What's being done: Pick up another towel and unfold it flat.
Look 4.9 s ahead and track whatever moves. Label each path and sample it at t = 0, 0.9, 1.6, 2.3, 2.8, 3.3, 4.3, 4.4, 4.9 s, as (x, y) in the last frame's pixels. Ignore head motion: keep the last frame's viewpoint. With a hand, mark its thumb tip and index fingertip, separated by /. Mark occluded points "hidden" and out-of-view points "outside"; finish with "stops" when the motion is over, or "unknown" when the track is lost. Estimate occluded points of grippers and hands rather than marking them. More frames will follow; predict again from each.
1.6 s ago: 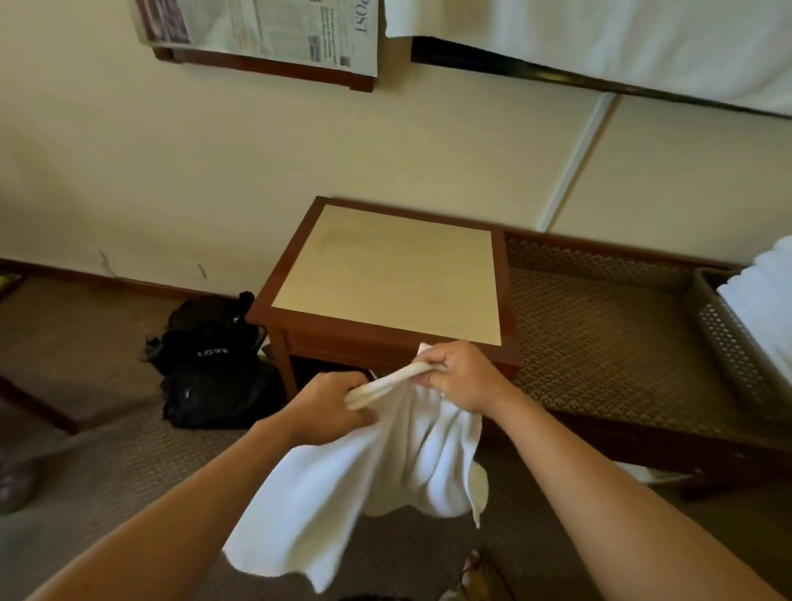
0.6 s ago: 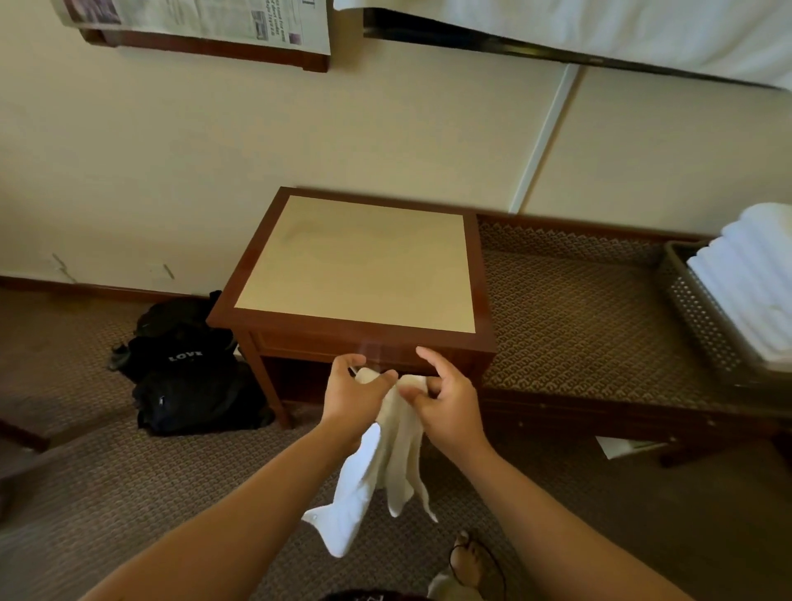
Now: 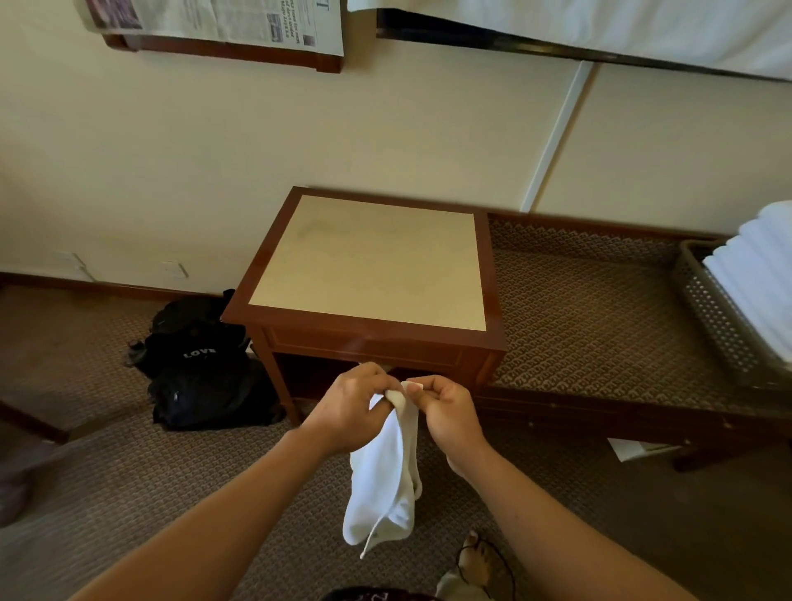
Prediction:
white towel: (384, 471) (375, 482) (424, 464) (438, 462) (410, 468) (418, 433) (365, 438) (365, 445) (371, 450)
left hand: (390, 397)/(401, 395) (402, 404)/(398, 410) (423, 426)/(419, 425) (414, 427)/(420, 441) (364, 418)/(367, 437) (312, 382)/(318, 394) (242, 372)/(260, 357) (243, 375)/(261, 365) (275, 386)/(287, 388)
right hand: (410, 381)/(402, 387) (401, 398)/(388, 396) (444, 351)/(427, 346) (453, 357)/(436, 351) (468, 346)/(451, 345) (567, 337)/(551, 326) (489, 401)/(479, 393) (491, 407)/(481, 388) (514, 403)/(495, 388)

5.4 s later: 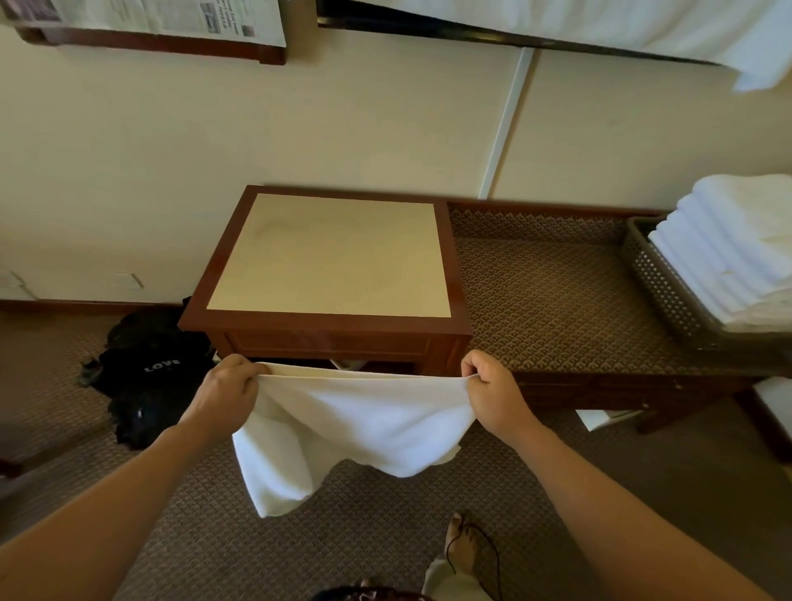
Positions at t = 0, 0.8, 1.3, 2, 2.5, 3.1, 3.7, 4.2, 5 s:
white towel: (346, 424) (341, 418) (349, 427) (355, 419) (343, 406) (369, 292) (388, 247) (369, 239) (345, 238)
left hand: (248, 375)/(264, 372) (235, 364)/(249, 363) (230, 395)/(251, 387) (240, 375)/(253, 372) (249, 339)/(253, 347) (309, 225)/(305, 232) (345, 186)/(340, 188) (334, 192)/(326, 189) (271, 184)/(269, 195)
right hand: (479, 386)/(472, 385) (481, 391)/(471, 396) (458, 366)/(453, 367) (475, 372)/(469, 367) (481, 366)/(475, 367) (481, 245)/(478, 247) (466, 199)/(466, 207) (414, 193)/(417, 183) (334, 203)/(335, 198)

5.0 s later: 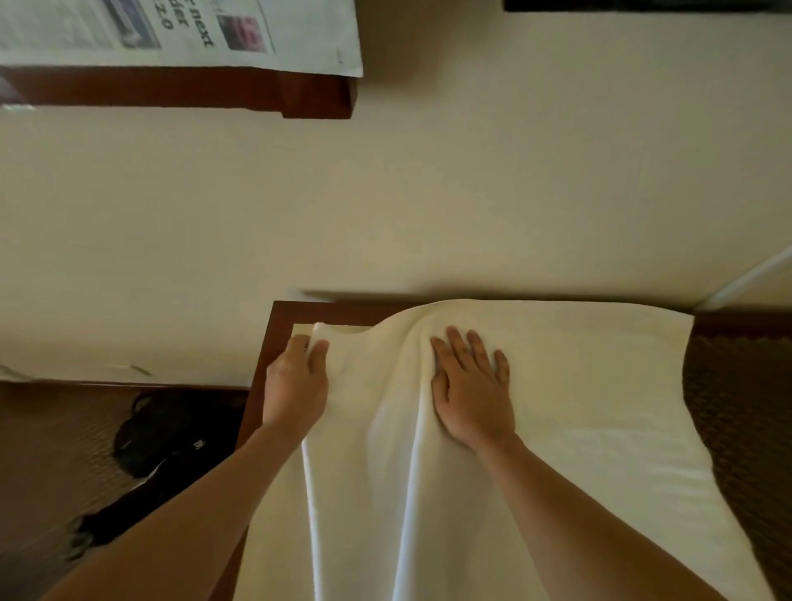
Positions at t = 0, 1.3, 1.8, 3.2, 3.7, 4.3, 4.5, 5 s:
white towel: (476, 471) (489, 553) (496, 598) (496, 595) (493, 593) (492, 572) (492, 550) (486, 522)
left hand: (320, 339)/(316, 354) outside outside outside outside outside/(492, 587) (349, 574)/(309, 523) (468, 457)/(445, 403)
right hand: (444, 370)/(437, 337) (441, 581)/(443, 513) outside outside outside outside outside/(697, 562) (521, 467)/(525, 417)

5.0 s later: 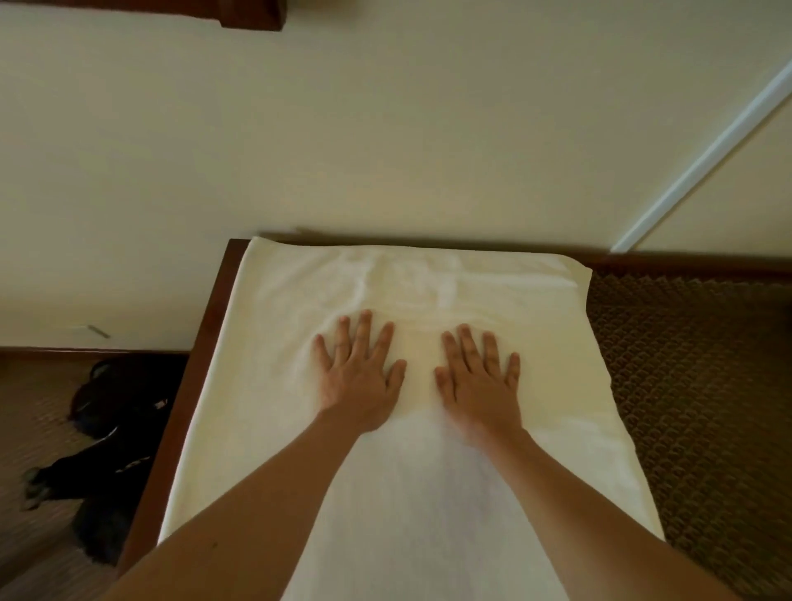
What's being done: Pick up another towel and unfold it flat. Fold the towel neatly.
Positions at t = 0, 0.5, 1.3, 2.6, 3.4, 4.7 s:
white towel: (415, 415) (380, 381) (401, 369) (432, 375) (380, 398) (394, 413)
left hand: (400, 360)/(384, 321) (328, 270)/(306, 241) (448, 271)/(434, 247) (352, 272)/(341, 249) (236, 295)/(211, 283) (389, 205)/(390, 193)
right hand: (445, 367)/(453, 331) (394, 289)/(409, 259) (526, 268)/(542, 249) (516, 263)/(525, 243) (169, 387)/(228, 389) (445, 320)/(436, 363)

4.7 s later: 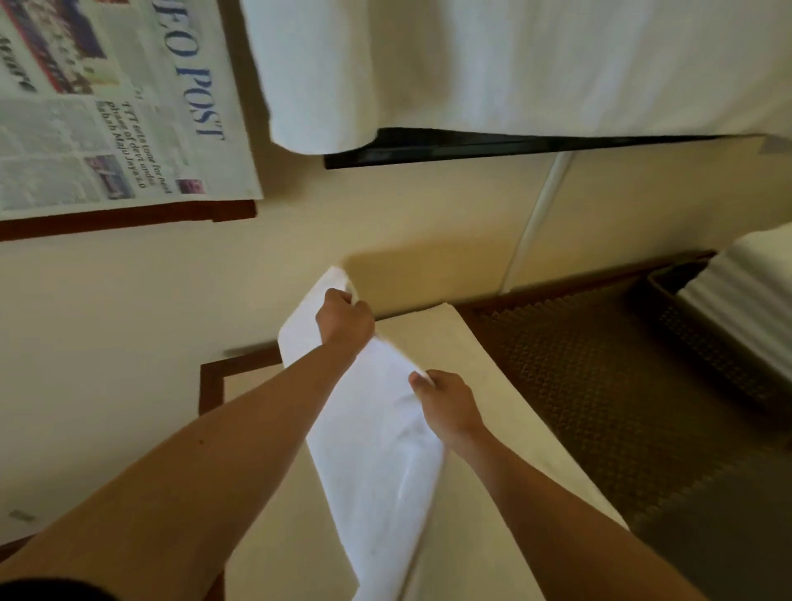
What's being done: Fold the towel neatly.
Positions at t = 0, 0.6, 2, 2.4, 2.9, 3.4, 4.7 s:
white towel: (402, 452) (444, 402) (436, 400) (443, 409) (444, 415) (441, 423) (434, 413)
left hand: (354, 307)/(351, 298) (394, 337)/(394, 325) (338, 344)/(336, 359) (343, 361)/(344, 381) (351, 369)/(350, 391) (353, 387)/(347, 408) (377, 339)/(348, 324)
right hand: (417, 374)/(421, 405) (479, 325)/(492, 339) (461, 302)/(468, 315) (473, 317)/(481, 337) (486, 327)/(492, 343) (486, 351)/(494, 358) (439, 317)/(440, 299)

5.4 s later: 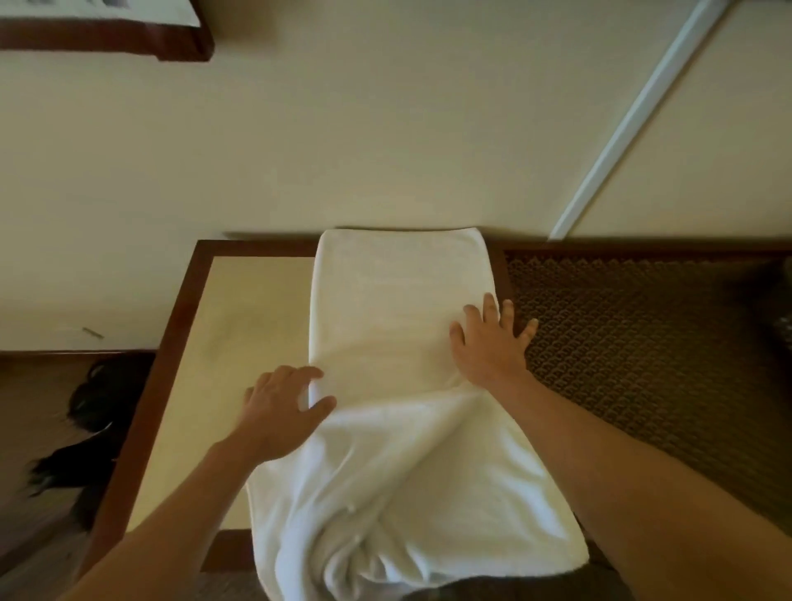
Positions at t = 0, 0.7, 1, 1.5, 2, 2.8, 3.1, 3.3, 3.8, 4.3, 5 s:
white towel: (402, 403) (404, 524) (434, 508) (440, 463) (440, 472) (436, 452) (440, 455) (433, 450) (426, 423) (423, 417) (423, 430)
left hand: (333, 396)/(320, 374) outside outside (332, 571)/(343, 566) (324, 585)/(338, 583) (303, 582)/(303, 578) (318, 538)/(300, 524) (325, 508)/(306, 509) (308, 446)/(312, 476) (312, 441)/(308, 463) (290, 538)/(295, 538)
right hand: (456, 325)/(466, 311) (457, 570)/(443, 553) outside/(567, 587) (582, 572)/(566, 571) (577, 566)/(570, 585) (557, 585)/outside (553, 537)/(597, 592) (541, 506)/(573, 543) (533, 450)/(546, 481) (529, 436)/(531, 454) (537, 539)/(557, 560)

